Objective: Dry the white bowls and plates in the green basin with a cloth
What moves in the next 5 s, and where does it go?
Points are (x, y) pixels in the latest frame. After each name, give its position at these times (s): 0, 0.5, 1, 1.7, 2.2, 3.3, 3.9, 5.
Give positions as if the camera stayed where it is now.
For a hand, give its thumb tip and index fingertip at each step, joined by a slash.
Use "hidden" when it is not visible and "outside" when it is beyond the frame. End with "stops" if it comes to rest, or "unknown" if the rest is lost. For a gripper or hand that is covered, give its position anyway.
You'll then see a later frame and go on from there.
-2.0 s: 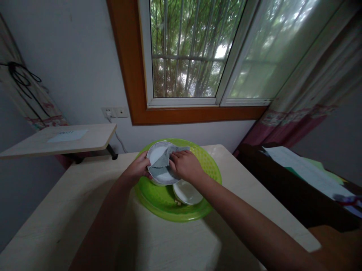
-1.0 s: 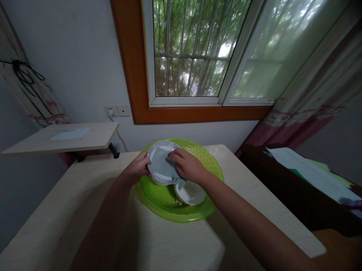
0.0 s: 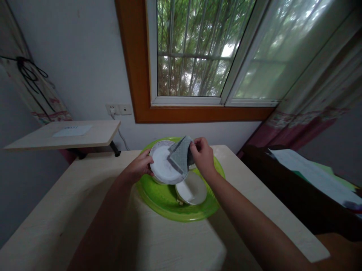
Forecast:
grey cloth: (181, 155) (180, 158) (189, 152) (169, 154) (173, 166) (164, 161) (170, 165) (164, 163)
right hand: (191, 144)/(193, 145) (186, 146)/(188, 148) (192, 142)/(194, 144) (166, 168)/(161, 155) (172, 159)/(178, 165) (165, 169)/(159, 156) (173, 159)/(179, 165) (165, 169)/(160, 157)

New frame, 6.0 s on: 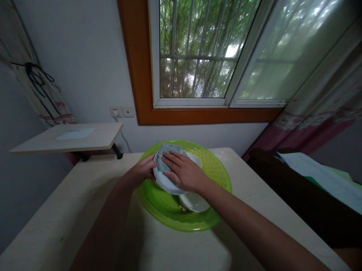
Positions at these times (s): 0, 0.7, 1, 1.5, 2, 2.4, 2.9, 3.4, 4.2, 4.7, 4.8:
white plate with patterned rim: (171, 170) (167, 161) (169, 162) (169, 168) (168, 163) (168, 161) (171, 167) (169, 163) (170, 169) (168, 163) (168, 162)
grey cloth: (167, 157) (171, 170) (161, 170) (165, 156) (176, 162) (167, 171) (163, 163) (174, 171) (164, 158) (176, 157) (176, 160)
left hand: (159, 164)/(163, 156) (152, 161)/(155, 155) (154, 162)/(159, 154) (157, 165)/(163, 155) (154, 162)/(158, 154) (154, 161)/(156, 154) (159, 165)/(162, 155) (156, 162)/(160, 154) (159, 164)/(163, 157) (155, 162)/(160, 153) (155, 161)/(159, 153)
right hand: (166, 174)/(162, 159) (175, 168)/(178, 173) (171, 179)/(160, 176) (169, 168)/(165, 156) (176, 160)/(181, 164) (173, 174)/(170, 174) (168, 170)/(164, 158) (175, 162)/(182, 168) (166, 175)/(162, 168) (177, 158)/(182, 162) (177, 159)/(183, 165)

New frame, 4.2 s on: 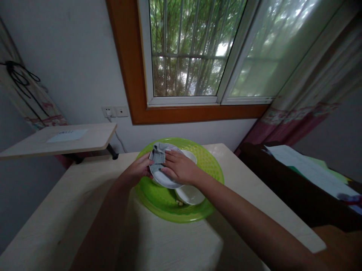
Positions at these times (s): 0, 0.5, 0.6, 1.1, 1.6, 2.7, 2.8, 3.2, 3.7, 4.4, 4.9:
white plate with patterned rim: (166, 166) (164, 161) (164, 159) (165, 159) (167, 165) (167, 163) (168, 164) (166, 161) (165, 159) (167, 165) (163, 157)
grey cloth: (159, 156) (172, 154) (171, 157) (159, 162) (162, 149) (159, 161) (157, 159) (172, 148) (167, 168) (160, 166) (169, 148)
left hand: (155, 162)/(159, 155) (151, 160)/(155, 151) (151, 159)/(154, 151) (153, 159)/(156, 151) (154, 160)/(159, 153) (155, 160)/(158, 152) (156, 161)/(159, 153) (154, 160)/(157, 150) (153, 159)/(155, 149) (156, 161)/(160, 154) (152, 158)/(154, 149)
right hand: (162, 172)/(158, 165) (172, 155)/(178, 159) (172, 156)/(179, 162) (167, 174)/(158, 176) (165, 164)/(162, 154) (163, 175)/(154, 170) (163, 173)/(156, 163) (171, 156)/(175, 157) (168, 170)/(173, 175) (163, 171)/(156, 161) (170, 158)/(170, 150)

